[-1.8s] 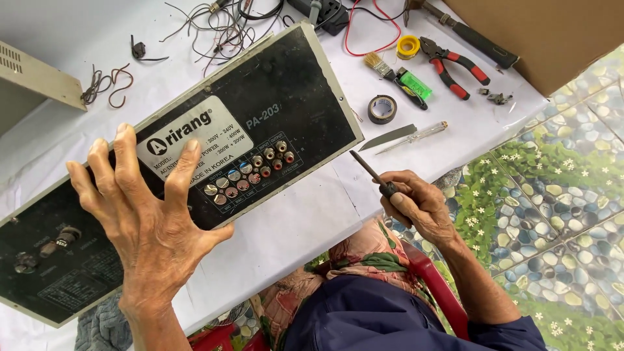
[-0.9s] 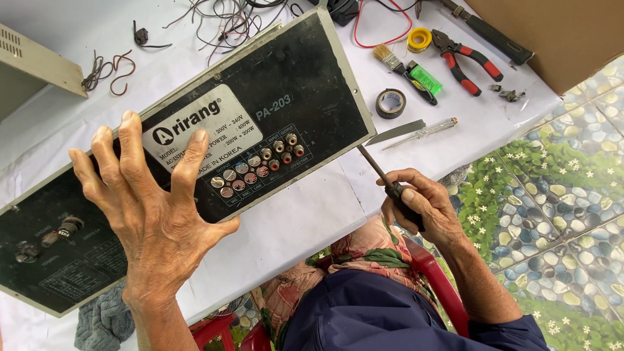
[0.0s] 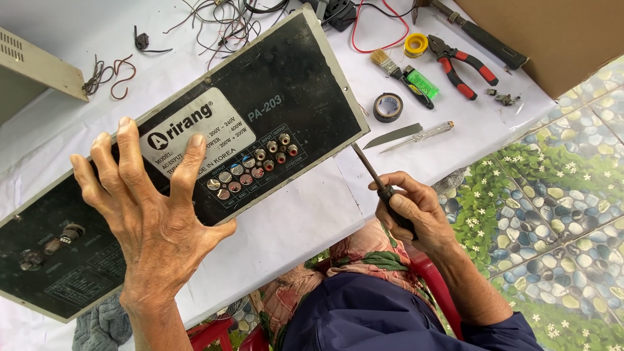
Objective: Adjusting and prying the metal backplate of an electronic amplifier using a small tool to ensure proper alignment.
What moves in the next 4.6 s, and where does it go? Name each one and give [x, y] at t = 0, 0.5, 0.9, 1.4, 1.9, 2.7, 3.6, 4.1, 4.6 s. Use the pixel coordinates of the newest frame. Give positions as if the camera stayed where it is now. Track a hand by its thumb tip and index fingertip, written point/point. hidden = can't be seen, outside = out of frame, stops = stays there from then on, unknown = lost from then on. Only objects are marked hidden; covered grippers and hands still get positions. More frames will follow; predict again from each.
left hand: [244, 214]/[199, 138] [246, 217]/[201, 142] [246, 214]/[197, 133] [249, 212]/[197, 131] [249, 214]/[195, 132] [248, 212]/[194, 132] [250, 208]/[198, 130] stops
right hand: [394, 199]/[375, 187] [401, 196]/[381, 185] [397, 196]/[378, 181] [396, 194]/[376, 181] [398, 195]/[378, 184] [380, 198]/[361, 188] [387, 198]/[368, 186] stops

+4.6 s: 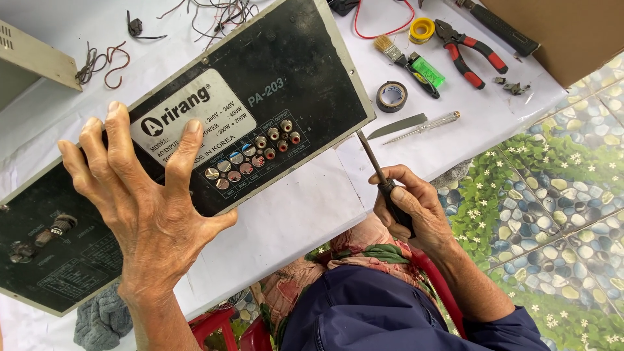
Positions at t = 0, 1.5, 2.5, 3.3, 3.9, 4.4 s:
black-handled screwdriver: [383, 181] [401, 170] [398, 172] [398, 171] [397, 172] [413, 160]
left hand: [251, 198]/[193, 121] [247, 207]/[190, 123] [252, 206]/[191, 123] [250, 206]/[190, 124] [247, 205]/[199, 127] [241, 216]/[196, 126]
right hand: [393, 191]/[372, 182] [415, 174]/[394, 164] [414, 176]/[393, 165] [412, 175]/[392, 164] [400, 180]/[385, 164] [421, 154]/[418, 138]

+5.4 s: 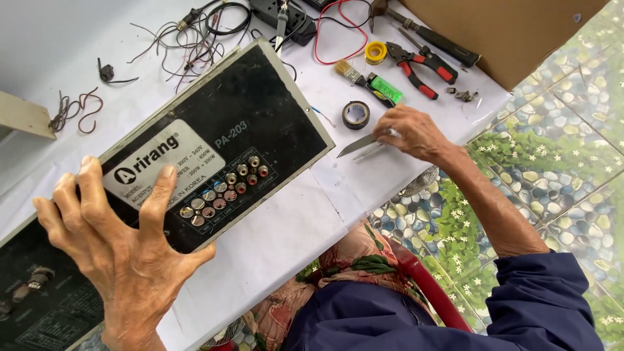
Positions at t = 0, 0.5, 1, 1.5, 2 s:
slim clear-handled tester screwdriver: [384, 143] [382, 146] [359, 176] [353, 178] [354, 178]
right hand: [380, 143]/[377, 137] [382, 149]/[384, 144] [364, 181]/[357, 169] [361, 180]/[351, 170] [361, 178]/[351, 170]

